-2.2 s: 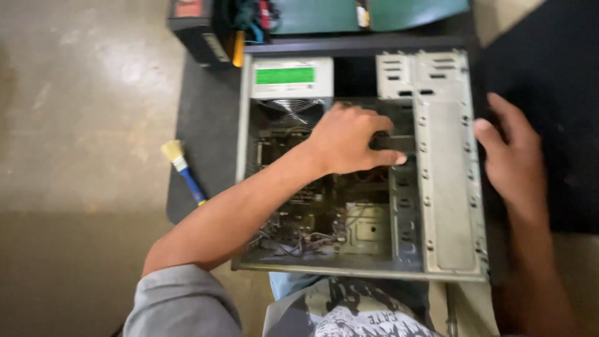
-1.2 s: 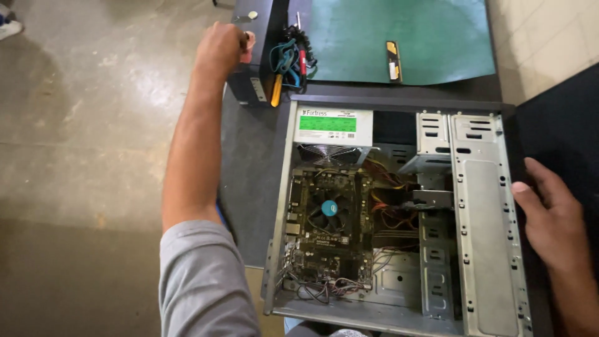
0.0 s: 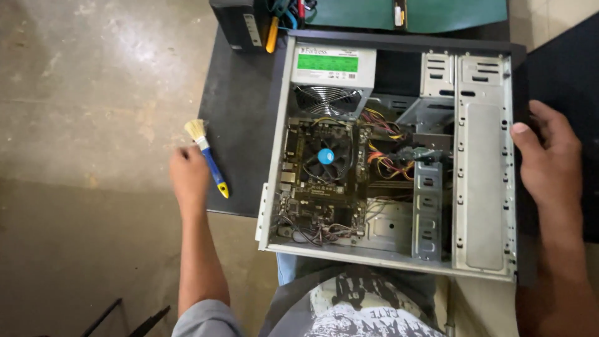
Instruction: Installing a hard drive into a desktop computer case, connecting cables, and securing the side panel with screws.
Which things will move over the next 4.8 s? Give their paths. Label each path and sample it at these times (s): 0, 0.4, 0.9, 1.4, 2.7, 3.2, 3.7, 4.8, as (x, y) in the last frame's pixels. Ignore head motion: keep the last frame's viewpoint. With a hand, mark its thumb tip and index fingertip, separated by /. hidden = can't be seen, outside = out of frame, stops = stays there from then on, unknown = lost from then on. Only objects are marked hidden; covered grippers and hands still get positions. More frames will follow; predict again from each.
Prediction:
paintbrush with blue and yellow handle: (208, 158) (200, 148) (444, 129) (253, 58) (239, 138) stops
long screwdriver with red and black handle: hidden hidden hidden hidden (531, 138) outside outside outside
small metal screw: hidden hidden hidden hidden hidden hidden (449, 135) (437, 120)
left hand: (199, 151)/(200, 154) (206, 146)/(206, 156) (439, 144)/(404, 162) (261, 78)/(255, 88) (342, 106)/(342, 120) (440, 110)/(441, 135) (444, 140)/(443, 138) (434, 131)/(444, 118)
right hand: (519, 126)/(532, 103) (522, 121)/(541, 95) (475, 88)/(444, 69) (556, 101)/(564, 81) (529, 161)/(528, 157) outside outside outside

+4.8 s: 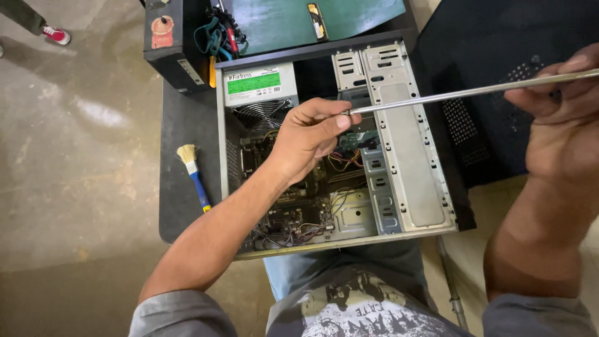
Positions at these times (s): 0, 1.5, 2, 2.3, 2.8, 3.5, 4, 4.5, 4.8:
long screwdriver with red and black handle: (552, 81) outside (575, 42) (558, 37) (547, 34) (520, 30) (503, 38) (513, 33) (509, 34)
hard drive with green circuit board: (358, 134) (358, 134) (367, 126) stops
small metal screw: (347, 112) (434, 103) (432, 109) (428, 107) (426, 108) (421, 110) stops
left hand: (344, 123)/(347, 109) (368, 128)/(358, 101) (378, 136)/(363, 125) stops
right hand: outside/(565, 74) outside (570, 15)/(550, 32) (545, 19)/(526, 34) (526, 19)/(516, 34) (486, 47)/(483, 43) (467, 61)/(472, 49) (470, 59)/(474, 54) (465, 64)/(460, 53)

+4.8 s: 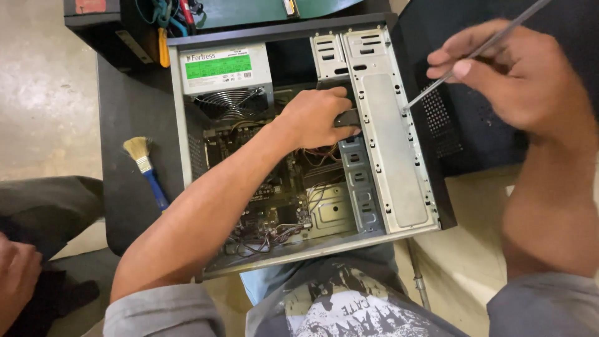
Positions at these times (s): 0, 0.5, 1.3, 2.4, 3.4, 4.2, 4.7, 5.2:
long screwdriver with red and black handle: (505, 32) (506, 39) (509, 45) (394, 75) hidden (563, 50) (471, 39) (430, 44)
hard drive with green circuit board: (345, 118) (345, 119) (344, 119) (336, 126) stops
small metal screw: hidden hidden hidden hidden hidden (354, 85) (375, 106) (370, 116)
left hand: (357, 131)/(340, 119) (356, 133)/(338, 119) (355, 133)/(337, 119) (265, 110)/(276, 77) (323, 98)/(326, 87) (348, 85)/(358, 68) (373, 105)/(384, 97) (370, 116)/(378, 103)
right hand: (457, 62)/(451, 49) (445, 67)/(448, 58) (443, 80)/(437, 69) (398, 103)/(389, 101) (430, 57)/(419, 44) (500, 45)/(539, 38) (432, 49)/(452, 44) (402, 58)/(417, 54)

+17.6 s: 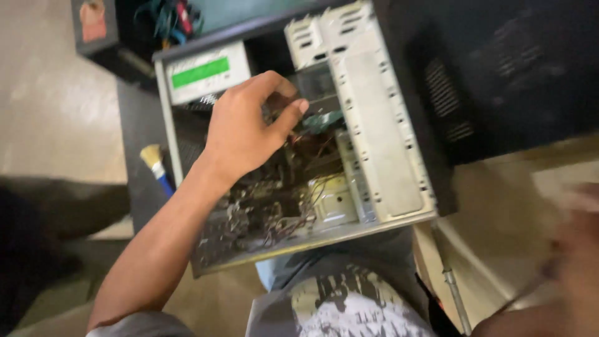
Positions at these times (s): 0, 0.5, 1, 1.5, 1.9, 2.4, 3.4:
long screwdriver with red and black handle: (529, 288) (506, 286) (472, 284) (481, 201) (488, 197) (465, 163) (458, 315)
black vented side panel: (505, 61) (513, 33) (257, 118) (271, 159) (284, 148) (280, 154) (299, 178)
left hand: (303, 105)/(293, 102) (282, 30)/(288, 53) (124, 83)/(136, 59) (145, 135)/(154, 116) (164, 136)/(170, 123) (151, 150)/(153, 136) (8, 293)/(72, 177)
right hand: (560, 212)/(561, 194) (508, 125)/(522, 150) (397, 199)/(416, 156) (411, 128)/(428, 126) (415, 137)/(414, 104) (412, 149)/(411, 117) (432, 240)/(451, 251)

